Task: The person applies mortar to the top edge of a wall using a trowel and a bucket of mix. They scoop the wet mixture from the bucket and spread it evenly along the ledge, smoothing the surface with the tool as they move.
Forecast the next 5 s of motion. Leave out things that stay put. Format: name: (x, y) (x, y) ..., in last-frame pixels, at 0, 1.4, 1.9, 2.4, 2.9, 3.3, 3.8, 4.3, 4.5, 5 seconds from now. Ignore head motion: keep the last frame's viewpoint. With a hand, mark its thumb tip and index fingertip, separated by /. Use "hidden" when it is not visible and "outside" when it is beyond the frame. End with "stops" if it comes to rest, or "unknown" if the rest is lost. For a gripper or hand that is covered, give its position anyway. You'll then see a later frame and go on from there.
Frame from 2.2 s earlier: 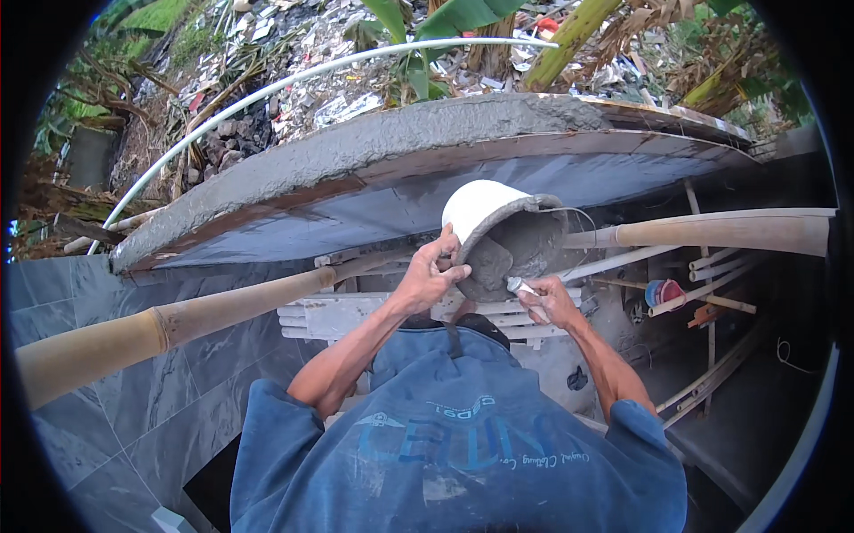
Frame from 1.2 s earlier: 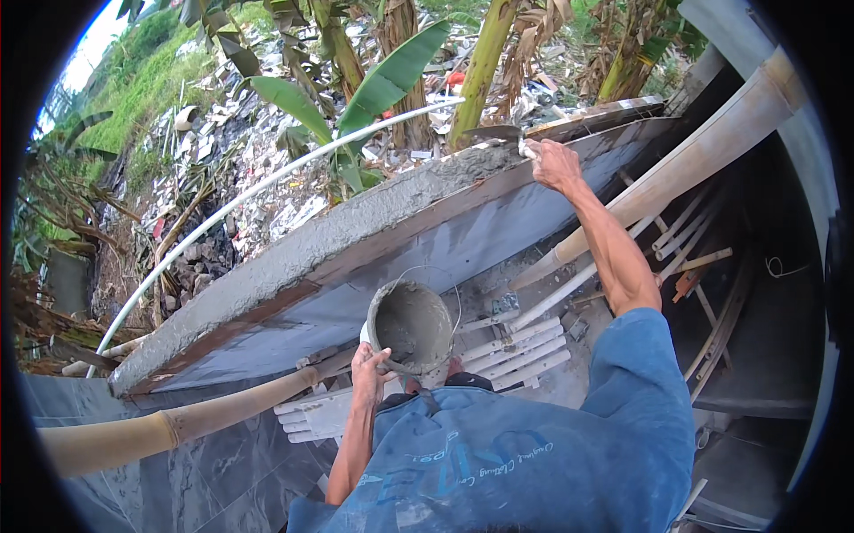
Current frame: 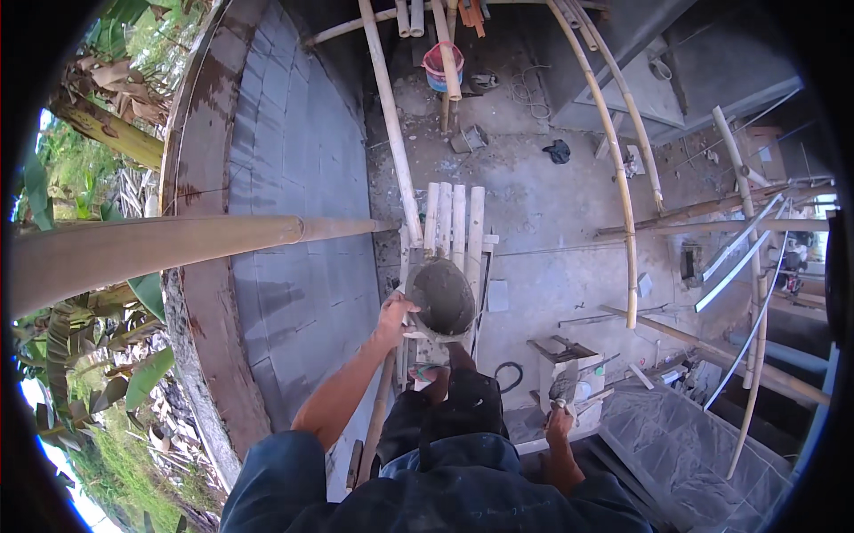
metal trowel with white handle: (562, 390) (174, 280) (185, 305) (181, 291) (179, 337) (182, 349) (191, 390) (214, 410) (198, 372) (183, 289)
right hand: (556, 405)/(551, 409) (174, 271)/(197, 261) (180, 303)/(194, 279) (181, 291)/(191, 269) (181, 338)/(190, 316) (174, 343)/(192, 324) (187, 387)/(198, 368) (220, 407)/(225, 389) (206, 369)/(206, 350) (182, 287)/(195, 269)

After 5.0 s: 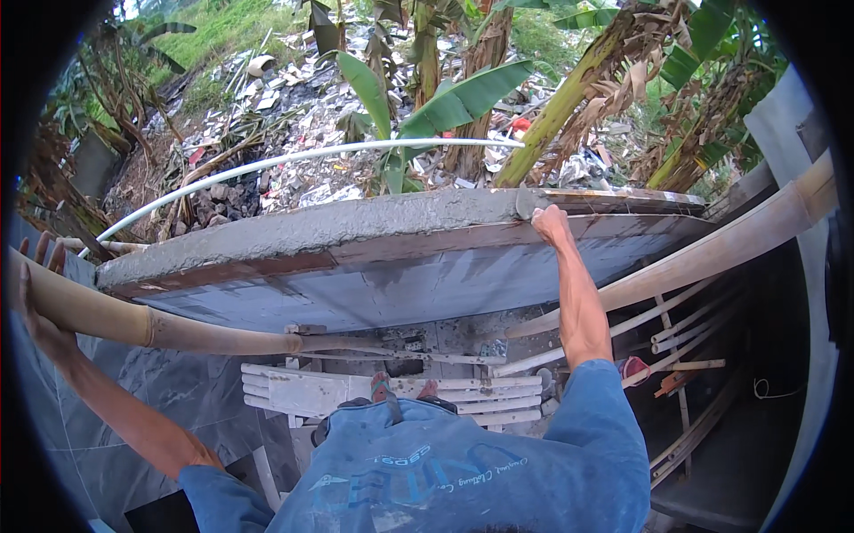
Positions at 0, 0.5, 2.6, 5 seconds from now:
metal trowel with white handle: (530, 207) (323, 230) (485, 407) (514, 409)
left hand: (27, 271)/(29, 243) (28, 269)/(33, 239) (321, 343)/(309, 340) (653, 246)/(628, 179)
right hand: (535, 209)/(543, 222) (333, 240)/(346, 241) (467, 416)/(464, 423) (510, 414)/(513, 416)

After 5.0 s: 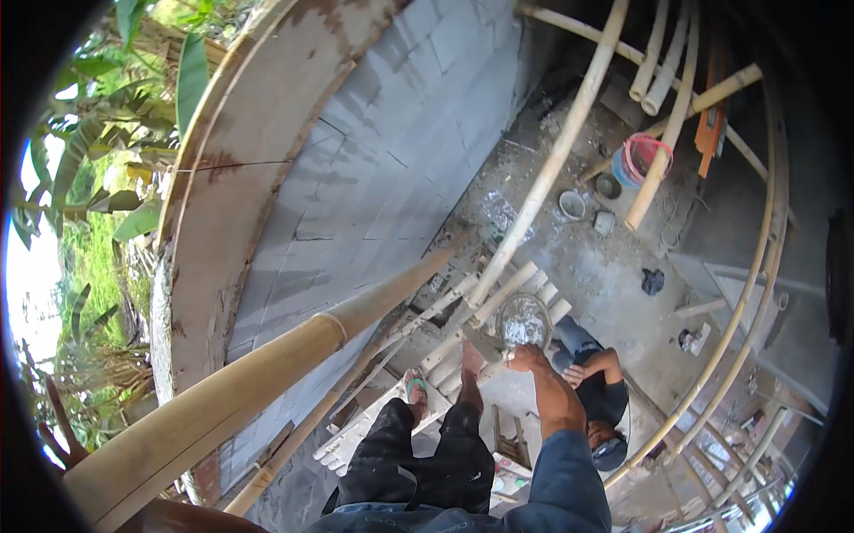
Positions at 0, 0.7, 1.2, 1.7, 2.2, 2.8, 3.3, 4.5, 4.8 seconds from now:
metal trowel with white handle: (512, 349) (536, 276) (505, 78) (179, 4) hidden hidden hidden hidden hidden
mortar-crusted plastic bucket: (523, 322) (550, 324) (519, 243) (313, 294) (368, 14) outside outside (111, 172) (116, 204)
right hand: (507, 365)/(519, 356) (550, 336)/(570, 330) (585, 205)/(615, 205) outside unknown

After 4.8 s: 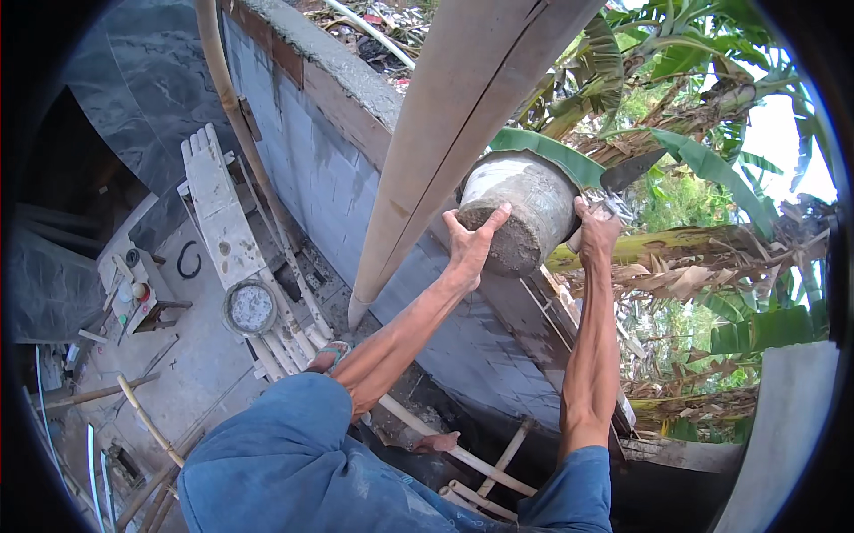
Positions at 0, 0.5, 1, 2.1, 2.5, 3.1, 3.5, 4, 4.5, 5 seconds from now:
metal trowel with white handle: (622, 180) (637, 209) (649, 238) (609, 338) (554, 400) (531, 351) (450, 434) (455, 410) (405, 412) (407, 397)
mortar-crusted plastic bucket: (518, 211) (536, 232) (546, 245) (484, 362) (476, 389) (458, 369) (431, 363) (438, 368) (425, 385) (439, 375)
left hand: (507, 209)/(470, 211) (529, 237)/(490, 231) (536, 249)/(501, 240) (409, 316)/(418, 328) (435, 389)/(427, 361) (414, 357)/(426, 340) (404, 357)/(412, 340) (415, 368)/(416, 345) (409, 383)/(425, 367) (406, 373)/(429, 356)
right hand: (579, 197)/(592, 198) (594, 222)/(604, 222) (607, 243)/(611, 253) (562, 355)/(559, 372) (522, 390)/(515, 404) (496, 367)/(495, 369) (435, 451)/(438, 455) (446, 435)/(452, 440) (406, 423)/(412, 425) (408, 418)/(407, 412)

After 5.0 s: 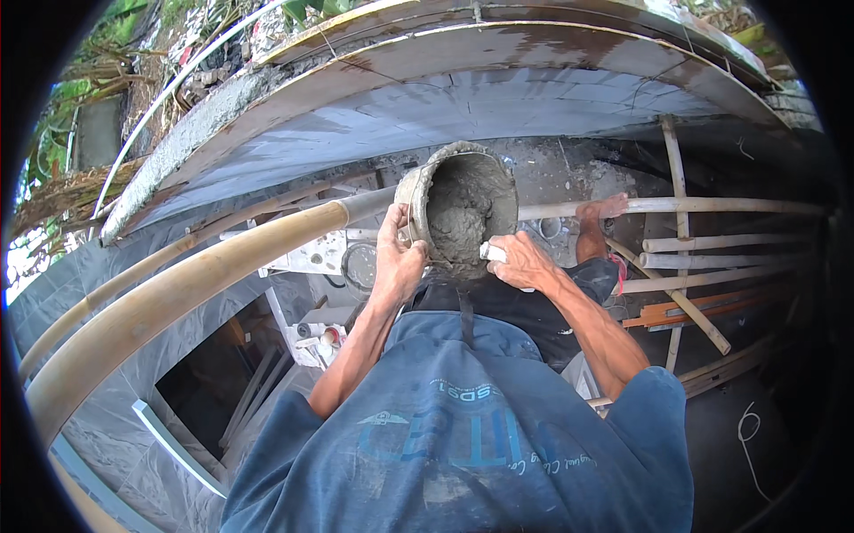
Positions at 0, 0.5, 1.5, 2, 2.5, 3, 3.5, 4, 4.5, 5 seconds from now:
metal trowel with white handle: (475, 244) (518, 216) (726, 50) (539, 194) (527, 214) (487, 240) (576, 122) (647, 19) (575, 187) (539, 203)
mortar-crusted plastic bucket: (458, 212) (480, 194) (475, 209) (504, 199) (491, 205) (479, 210) (464, 176) (463, 187) (484, 163) (486, 185)
left hand: (422, 247)/(422, 211) (452, 224)/(436, 206) (455, 229)/(442, 210) (476, 226)/(476, 179) (461, 232)/(460, 188) (435, 248)/(443, 214) (436, 217)/(424, 177) (446, 215)/(431, 182) (455, 198)/(450, 160) (459, 215)/(459, 171)
right hand: (494, 264)/(493, 255) (560, 249)/(562, 236) (740, 109)/(744, 89) (558, 216)/(558, 196) (552, 237)/(552, 220) (514, 267)/(511, 255) (642, 174)/(629, 154) (677, 53)/(662, 21) (612, 226)/(611, 207) (560, 221)/(562, 208)

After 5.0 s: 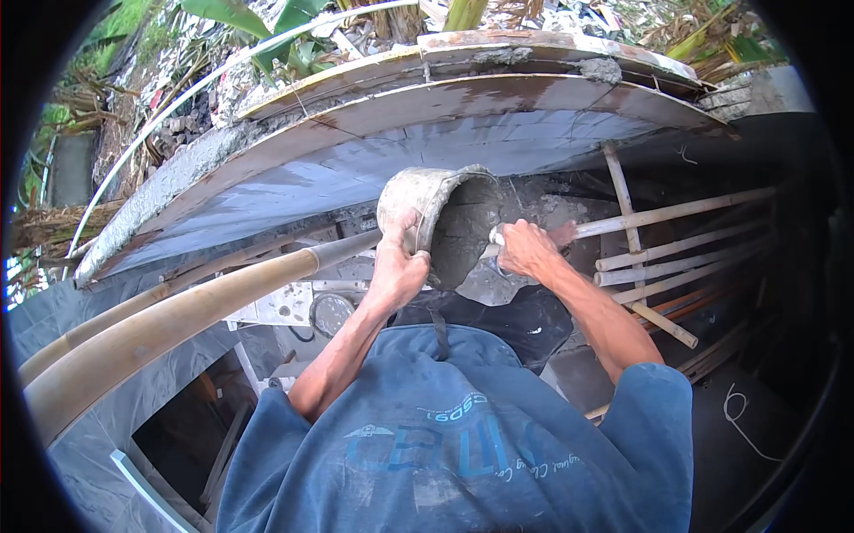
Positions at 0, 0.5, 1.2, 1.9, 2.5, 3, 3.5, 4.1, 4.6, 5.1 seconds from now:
metal trowel with white handle: (488, 237) (441, 264) (666, 119) (696, 172) (493, 223) (451, 261) (500, 217) (717, 116) (655, 181) (497, 228)
mortar-crusted plastic bucket: (439, 225) (430, 226) (459, 216) (474, 215) (444, 222) (443, 228) (480, 187) (527, 192) (499, 201) (471, 204)
left hand: (417, 254)/(415, 215) (395, 267)/(399, 229) (420, 254)/(418, 224) (456, 241)/(449, 217) (411, 242)/(414, 203) (400, 264)/(418, 220) (426, 232)/(425, 196) (487, 225)/(485, 195) (473, 228)/(467, 191) (434, 235)/(436, 189)
right hand: (508, 251)/(509, 240) (461, 289)/(460, 280) (679, 158)/(667, 156) (694, 200)/(682, 198) (501, 244)/(509, 231) (461, 272)/(470, 276) (529, 257)/(533, 265) (727, 129)/(710, 116) (643, 226)/(635, 219) (520, 259)/(524, 238)

